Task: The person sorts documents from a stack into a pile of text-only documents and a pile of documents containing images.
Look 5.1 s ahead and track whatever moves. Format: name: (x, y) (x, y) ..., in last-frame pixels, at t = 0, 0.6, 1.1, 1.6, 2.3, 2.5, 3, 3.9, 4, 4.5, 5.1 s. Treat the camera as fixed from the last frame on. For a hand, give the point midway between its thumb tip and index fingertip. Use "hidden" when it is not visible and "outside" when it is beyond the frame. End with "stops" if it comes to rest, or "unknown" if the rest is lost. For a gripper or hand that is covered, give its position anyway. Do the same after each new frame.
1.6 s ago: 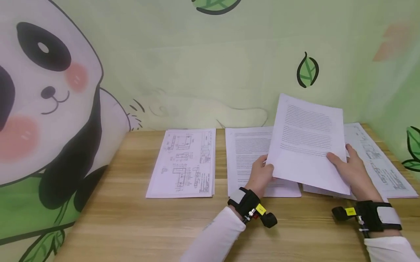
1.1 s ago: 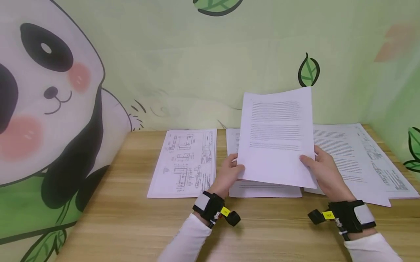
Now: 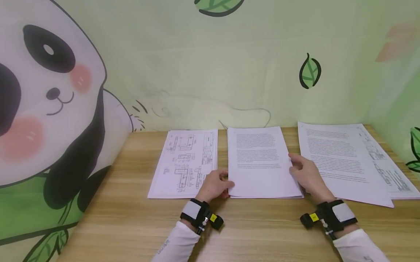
text-only sheet: (335, 159) (335, 159) (335, 159) (335, 158) (330, 158) (326, 156) (299, 132) (259, 153) (259, 155) (259, 158) (260, 159)
left hand: (228, 175) (240, 164) (270, 160) (293, 169) (303, 174) (293, 173) (264, 156) (227, 165) stops
right hand: (282, 159) (288, 152) (328, 148) (344, 155) (349, 155) (344, 152) (312, 145) (280, 159) (279, 161) (280, 162) (284, 162)

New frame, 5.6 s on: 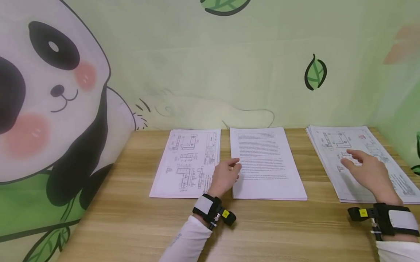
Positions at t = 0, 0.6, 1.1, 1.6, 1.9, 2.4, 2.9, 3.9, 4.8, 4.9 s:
technical drawing sheet with small red mark: (356, 157) (356, 160) (353, 160) (344, 159) (333, 159) (322, 155) (291, 137) (215, 145) (191, 159) (191, 160)
left hand: (235, 159) (268, 163) (302, 178) (307, 179) (310, 176) (296, 171) (257, 158) (183, 160) (161, 171) (161, 171)
right hand: (331, 153) (372, 165) (370, 169) (364, 168) (357, 165) (339, 155) (304, 148) (235, 157) (211, 166) (210, 168)

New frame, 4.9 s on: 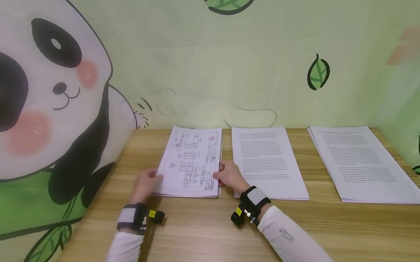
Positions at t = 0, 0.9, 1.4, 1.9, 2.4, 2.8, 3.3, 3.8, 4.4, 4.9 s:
text-only sheet: (359, 161) (359, 161) (359, 161) (359, 161) (359, 161) (358, 161) (351, 161) (343, 160) (342, 161) (331, 160)
left hand: (162, 170) (165, 160) (197, 155) (225, 155) (249, 163) (268, 166) (298, 177) (309, 177) (313, 177) (303, 174)
right hand: (211, 167) (222, 163) (273, 150) (318, 147) (355, 157) (370, 164) (366, 169) (364, 168) (362, 166) (354, 162)

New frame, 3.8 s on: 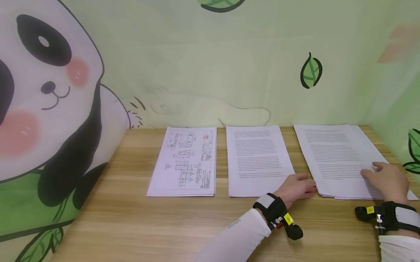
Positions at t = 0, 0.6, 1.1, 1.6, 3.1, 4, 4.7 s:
text-only sheet: (336, 158) (335, 158) (323, 158) (307, 146) (259, 158) stops
left hand: (303, 175) (306, 174) (297, 172) (274, 158) (228, 171) (230, 162) (266, 160)
right hand: (356, 165) (354, 164) (346, 160) (321, 145) (280, 157) (296, 153) (327, 148)

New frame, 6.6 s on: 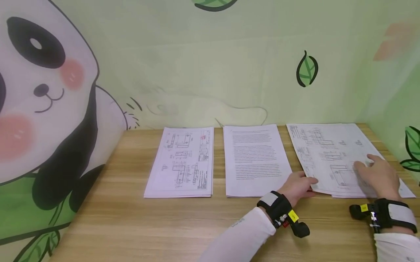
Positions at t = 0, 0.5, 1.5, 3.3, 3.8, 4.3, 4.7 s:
technical drawing sheet: (328, 157) (322, 157) (273, 132) (184, 160) stops
left hand: (307, 173) (303, 172) (237, 152) (155, 173) (156, 163) (192, 151) (219, 150)
right hand: (350, 157) (347, 156) (288, 141) unknown

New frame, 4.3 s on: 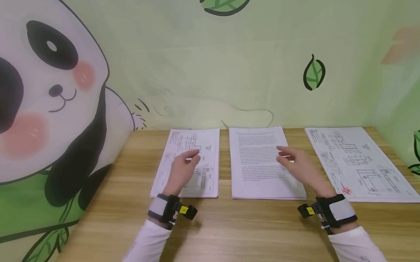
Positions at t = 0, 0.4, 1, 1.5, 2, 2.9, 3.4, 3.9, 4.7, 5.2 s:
technical drawing sheet with round red stamp: (355, 162) (355, 162) (355, 162) (355, 160) (353, 159) (350, 158) (340, 156) (317, 132) (232, 133) (194, 152)
left hand: (198, 151) (225, 151) (268, 159) (306, 174) (315, 178) (316, 174) (303, 171) (275, 154) (201, 153) (167, 164)
right hand: (269, 150) (318, 150) (363, 160) (370, 164) (368, 167) (366, 167) (355, 158) unknown

